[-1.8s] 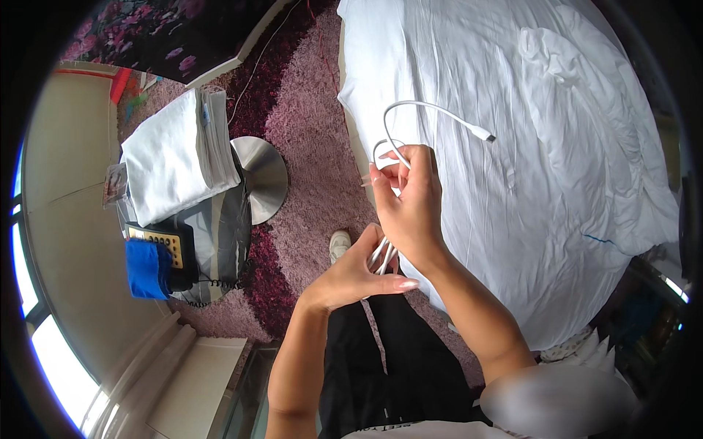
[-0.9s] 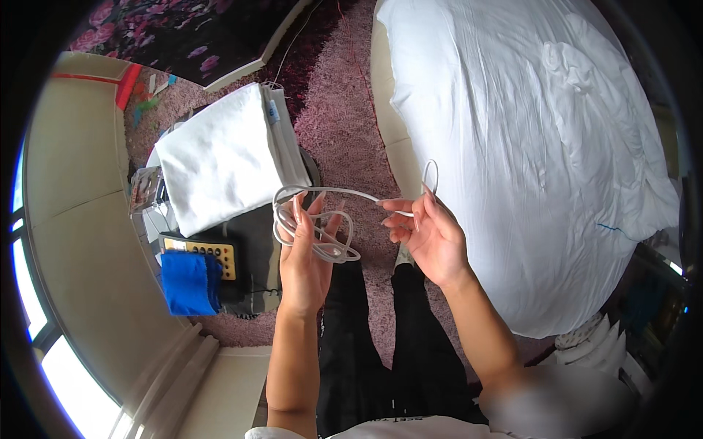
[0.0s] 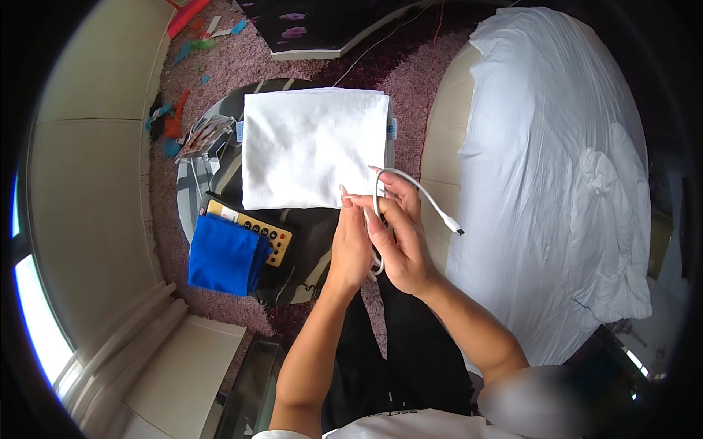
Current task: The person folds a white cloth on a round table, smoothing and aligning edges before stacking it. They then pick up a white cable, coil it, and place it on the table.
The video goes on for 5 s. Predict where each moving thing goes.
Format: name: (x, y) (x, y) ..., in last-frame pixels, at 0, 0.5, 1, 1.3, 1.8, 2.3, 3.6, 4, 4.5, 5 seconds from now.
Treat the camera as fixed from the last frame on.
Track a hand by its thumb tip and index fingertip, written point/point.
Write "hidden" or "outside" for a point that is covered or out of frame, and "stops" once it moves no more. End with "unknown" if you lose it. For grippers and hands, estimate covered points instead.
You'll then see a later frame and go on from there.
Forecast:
white USB cable: (377, 225) (398, 251) (377, 238) (380, 228) (369, 217) (365, 216) (254, 214) (229, 201) (217, 180) (219, 170)
left hand: (351, 197)/(369, 186) (444, 255)/(425, 242) (383, 216)/(394, 200) (366, 194)/(389, 178) (342, 190)/(360, 189) (313, 178)/(346, 182) (203, 195)/(221, 194) (192, 175)/(209, 184) (188, 183)/(198, 179) (196, 175)/(203, 177)
right hand: (367, 226)/(358, 200) (386, 224)/(362, 206) (426, 174)/(391, 183) (406, 213)/(387, 176) (403, 213)/(395, 175) (416, 225)/(392, 197) (266, 222)/(247, 201) (238, 211)/(239, 206) (216, 176)/(220, 181) (222, 173)/(232, 158)

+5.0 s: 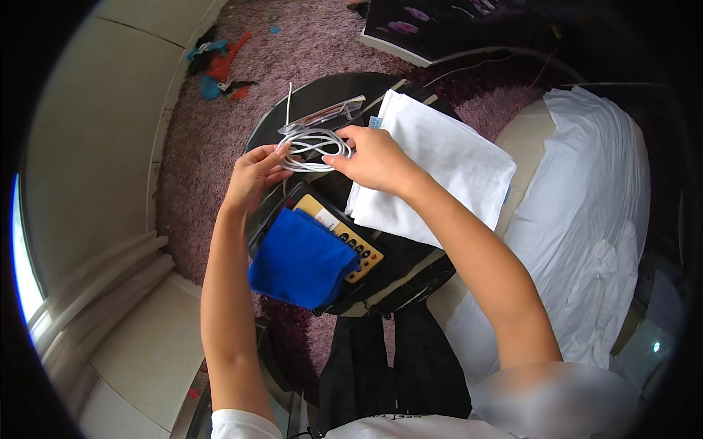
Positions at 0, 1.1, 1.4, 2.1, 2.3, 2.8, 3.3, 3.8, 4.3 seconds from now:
white charger with QR label and bundled cord: hidden hidden hidden hidden hidden (590, 326) (578, 330) (539, 328) (546, 337)
left hand: (282, 146)/(286, 150) (378, 164)/(360, 169) (526, 282)/(514, 281) (529, 338)/(541, 333) (545, 335)/(556, 337) (548, 319)/(556, 316) (542, 316)/(550, 311) (551, 320)/(561, 319) (556, 333)/(550, 322)
right hand: (330, 162)/(340, 146) (456, 249)/(464, 233) (503, 287)/(516, 279) (526, 344)/(536, 345) (540, 335)/(550, 336) (547, 337)/(554, 338) (579, 341)/(580, 345) (539, 333)/(541, 340) (545, 347)/(547, 349)

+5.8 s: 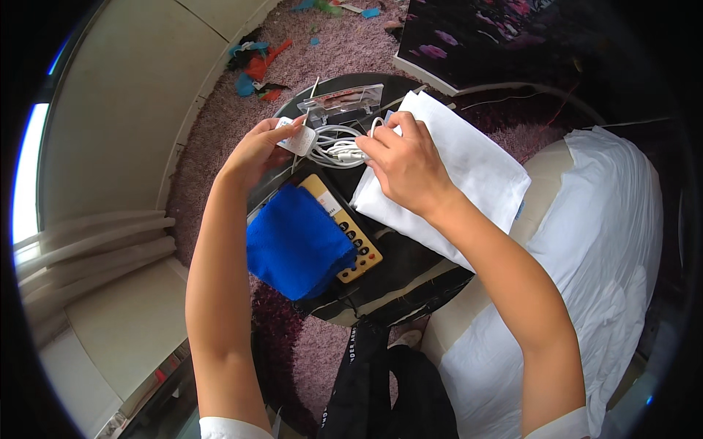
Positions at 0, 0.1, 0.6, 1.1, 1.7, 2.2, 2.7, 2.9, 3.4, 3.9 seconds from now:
white charger with QR label and bundled cord: (333, 144) (330, 143) (331, 143) (348, 149) (338, 148) (335, 147) (345, 144) (362, 149) (362, 149) hidden
left hand: (300, 120)/(296, 124) (297, 122)/(294, 129) (296, 131)/(301, 131) (312, 134)/(306, 148) (302, 132)/(303, 133) (295, 125)/(293, 135) (281, 138)/(279, 140) (275, 139)/(277, 136) (430, 140)/(435, 107) (501, 380)/(521, 379)
right hand: (377, 154)/(367, 148) (373, 146)/(363, 141) (374, 147)/(368, 134) (364, 161)/(370, 140) (345, 172)/(335, 140) (334, 173)/(323, 140) (319, 171)/(324, 136) (345, 193)/(359, 164) (515, 314)/(532, 307) (484, 393)/(496, 396)

